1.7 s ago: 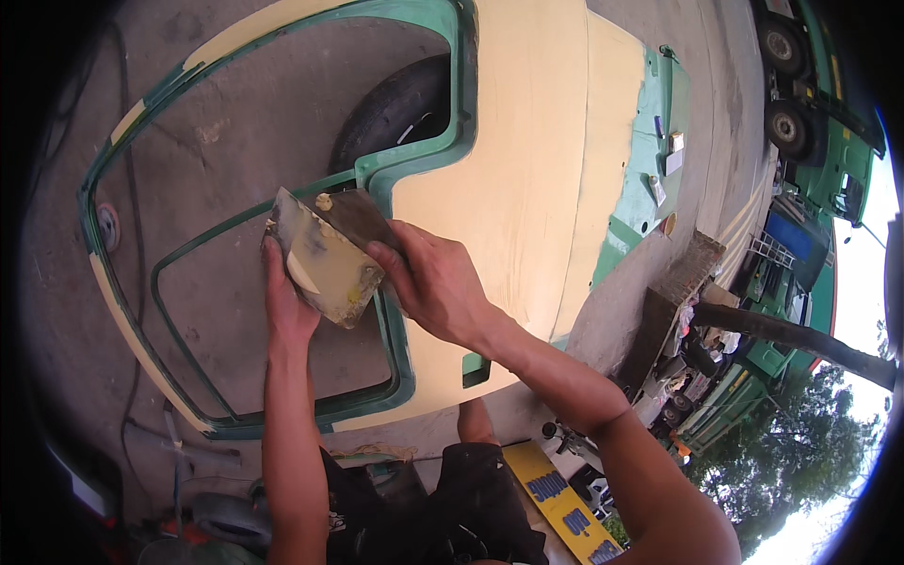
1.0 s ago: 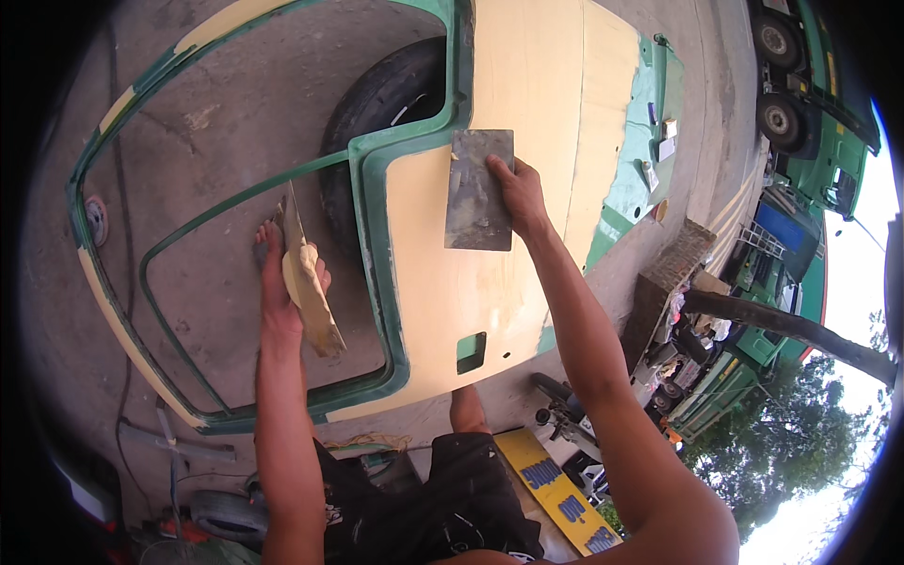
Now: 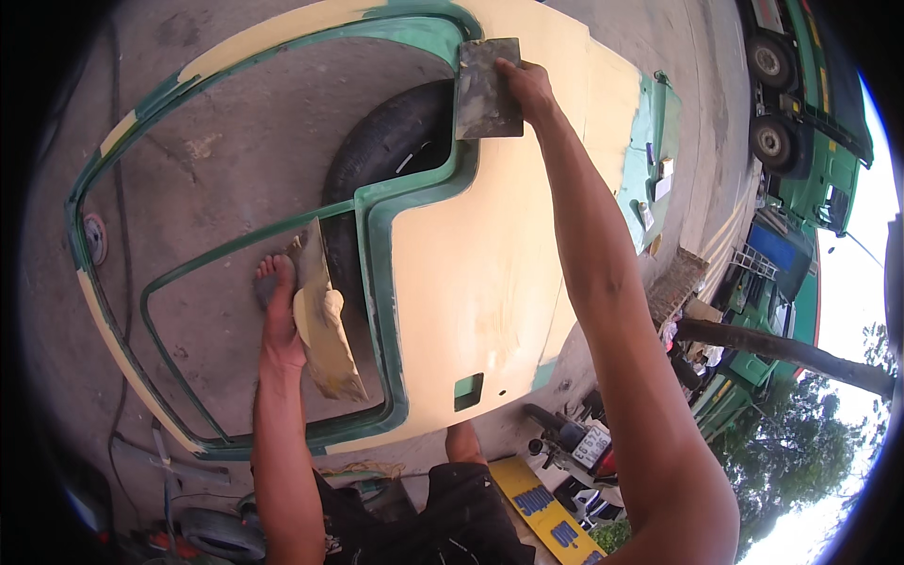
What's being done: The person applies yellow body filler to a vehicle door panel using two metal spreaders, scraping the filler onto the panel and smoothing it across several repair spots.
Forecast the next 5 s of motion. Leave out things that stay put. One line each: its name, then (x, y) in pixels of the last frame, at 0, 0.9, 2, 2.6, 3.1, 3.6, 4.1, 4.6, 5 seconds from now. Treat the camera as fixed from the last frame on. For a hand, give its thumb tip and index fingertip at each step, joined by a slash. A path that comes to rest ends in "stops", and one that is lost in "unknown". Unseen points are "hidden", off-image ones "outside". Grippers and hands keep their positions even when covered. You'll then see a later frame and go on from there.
metal spreader with bright yellow stain: (325, 314) (332, 312) (332, 314) (333, 311) (334, 312) (349, 303) (580, 391) (613, 436) (639, 409)
dark rectangular metal spreader: (489, 89) (504, 113) (501, 70) (507, 106) (512, 65) (452, 313) (597, 401) (654, 406) (643, 438)
left hand: (266, 264)/(299, 276) (272, 255)/(307, 258) (273, 259)/(302, 254) (275, 263)/(300, 254) (277, 259)/(303, 251) (316, 265)/(332, 248) (588, 381)/(580, 380) (633, 403)/(627, 403) (673, 385)/(656, 374)
right hand: (496, 59)/(494, 67) (511, 79)/(506, 90) (502, 39)/(506, 48) (510, 70)/(507, 82) (496, 33)/(498, 41) (471, 351)/(464, 326) (623, 384)/(600, 375) (661, 408)/(648, 396) (654, 438)/(648, 424)

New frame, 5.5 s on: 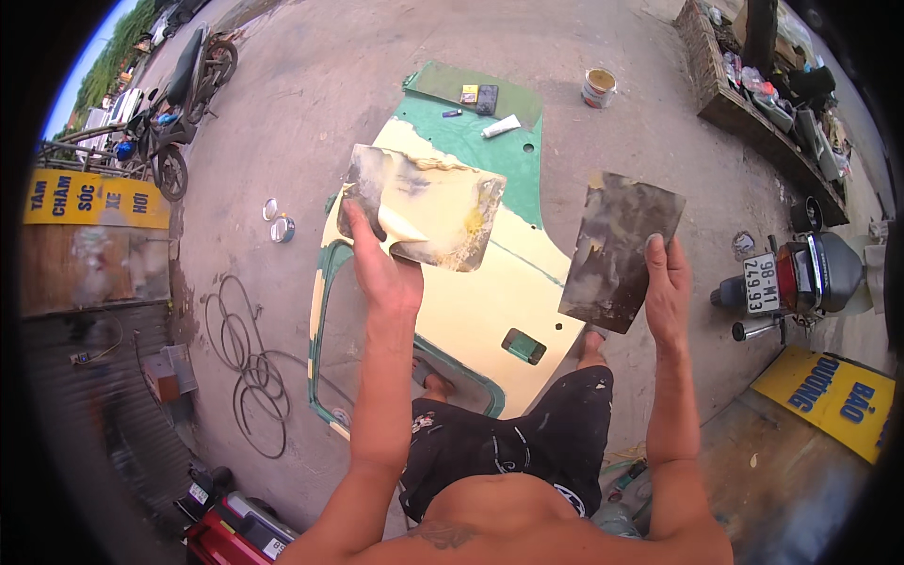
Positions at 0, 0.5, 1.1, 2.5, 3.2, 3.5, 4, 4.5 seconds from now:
metal spreader with bright yellow stain: (421, 206) (241, 191) (107, 264) (190, 330) (446, 419) (388, 352) (335, 324) (352, 313)
dark rectangular metal spreader: (621, 251) (407, 394) (238, 455) (476, 301) (848, 139) hidden hidden (485, 352)
left hand: (349, 205)/(378, 183) (175, 275)/(236, 181) (128, 424)/(152, 279) (179, 404)/(206, 286) (391, 462)/(415, 362) (218, 352)/(269, 245) (226, 326)/(292, 234) (344, 284)/(405, 239)
right hand: (642, 243)/(623, 232) (403, 375)/(406, 270) (176, 457)/(174, 320) (534, 250)/(536, 175) unknown

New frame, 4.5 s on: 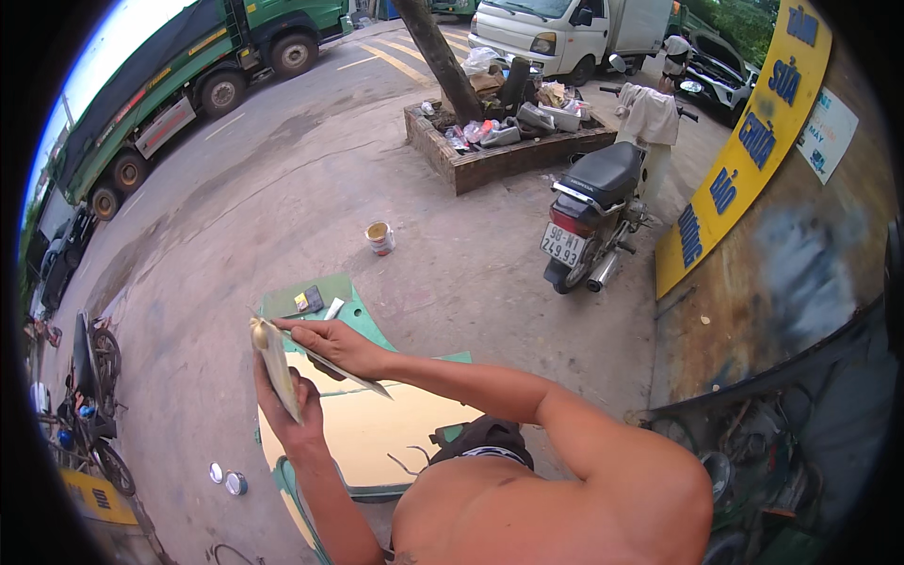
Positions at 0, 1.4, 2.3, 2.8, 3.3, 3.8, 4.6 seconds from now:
metal spreader with bright yellow stain: (277, 370) (275, 382) (253, 374) (395, 328) (410, 447) (416, 463) (408, 458)
dark rectangular metal spreader: (336, 364) (324, 374) (314, 352) (443, 336) (440, 375) (472, 370) (432, 379)
left hand: (268, 354)/(282, 332) (273, 364)/(290, 356) (241, 366)/(248, 351) (373, 319)/(393, 315) (393, 441)/(397, 443) (395, 459)/(404, 462) (386, 454)/(393, 458)
right hand: (303, 310)/(289, 308) (298, 329)/(284, 318) (323, 358)/(321, 343) (432, 317)/(430, 320) (448, 377)/(429, 377) (480, 375)/(461, 377) (439, 382)/(419, 383)

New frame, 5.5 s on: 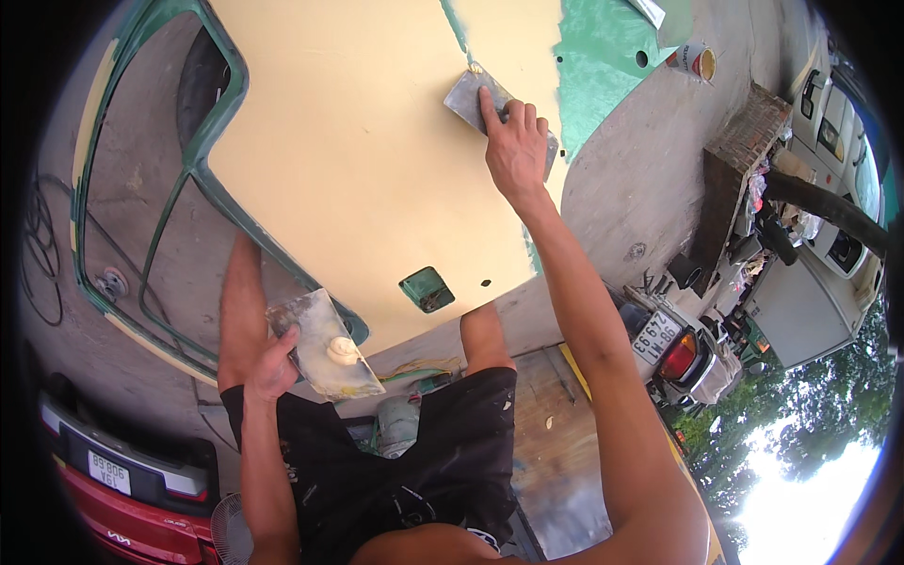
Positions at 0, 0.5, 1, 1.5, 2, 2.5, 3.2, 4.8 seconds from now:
metal spreader with bright yellow stain: (328, 346) (327, 341) (321, 335) (315, 330) (305, 330) (305, 314) (318, 321) (506, 334)
dark rectangular metal spreader: (494, 119) (478, 68) outside outside outside hidden (231, 88) (604, 384)
left hand: (292, 329)/(309, 312) (295, 322)/(313, 307) (289, 317)/(311, 299) (285, 312)/(309, 295) (274, 309)/(304, 294) (269, 293)/(314, 280) (285, 296)/(333, 280) (540, 370)/(524, 307)
right hand: (504, 131)/(489, 92) (493, 88)/(475, 48) (468, 11)/outside outside outside unknown

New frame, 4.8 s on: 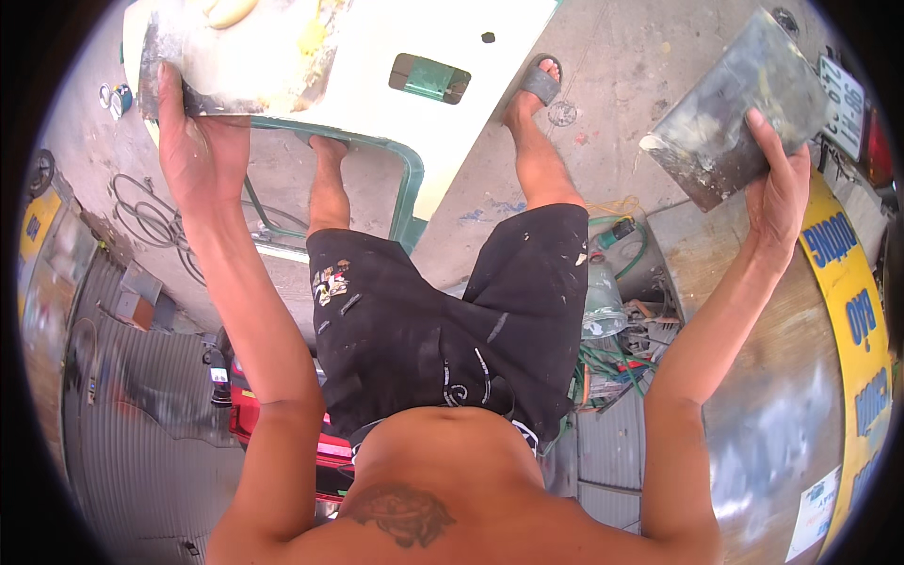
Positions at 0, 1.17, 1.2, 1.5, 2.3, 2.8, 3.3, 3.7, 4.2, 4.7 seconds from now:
metal spreader with bright yellow stain: (247, 49) (410, 297) (415, 298) (354, 268) (310, 279) stops
dark rectangular metal spreader: (734, 113) (486, 273) (504, 269) (506, 221) (397, 112) (466, 112) (400, 141) (423, 110) (422, 157) (425, 110)
left hand: (166, 72)/(195, 39) (390, 318)/(400, 289) (395, 319)/(405, 289) (318, 268)/(328, 252) (285, 271)/(297, 266) (288, 270)/(293, 266) stops
right hand: (760, 112)/(760, 92) (504, 266)/(491, 242) (521, 266)/(506, 242) (509, 228)/(513, 199) (388, 142)/(409, 111) (443, 131)/(475, 117) (411, 155)/(397, 123) (426, 117)/(405, 89) (431, 167)/(409, 144) (422, 117)/(410, 93)

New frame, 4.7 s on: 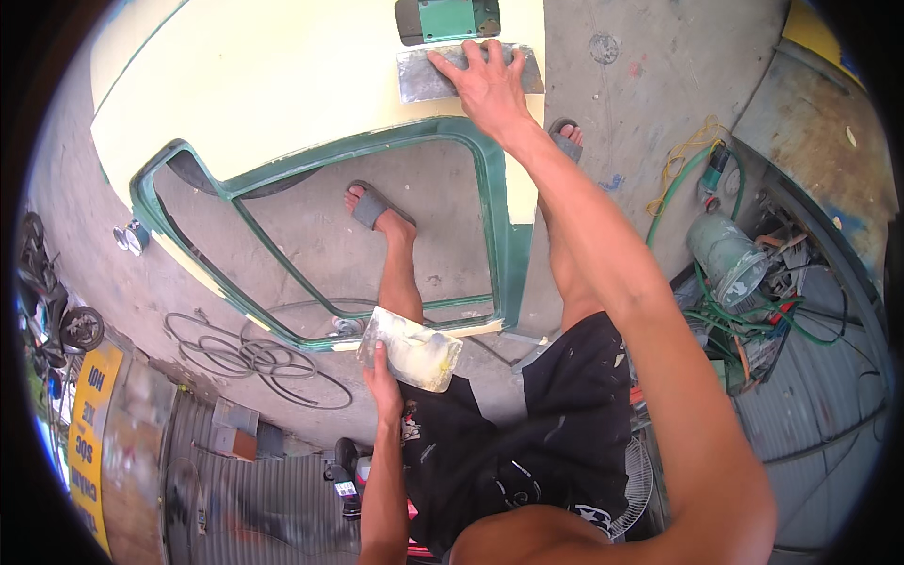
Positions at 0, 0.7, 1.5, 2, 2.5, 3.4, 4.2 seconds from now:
dark rectangular metal spreader: (466, 71) (483, 81) (493, 136) (474, 70) (476, 144) (445, 89) (464, 69)
right hand: (466, 81)/(437, 57) (487, 87)/(448, 63) (496, 147)/(465, 120) (482, 78)/(443, 52) (488, 154)/(452, 128) (460, 98)/(423, 69) (484, 79)/(441, 54)

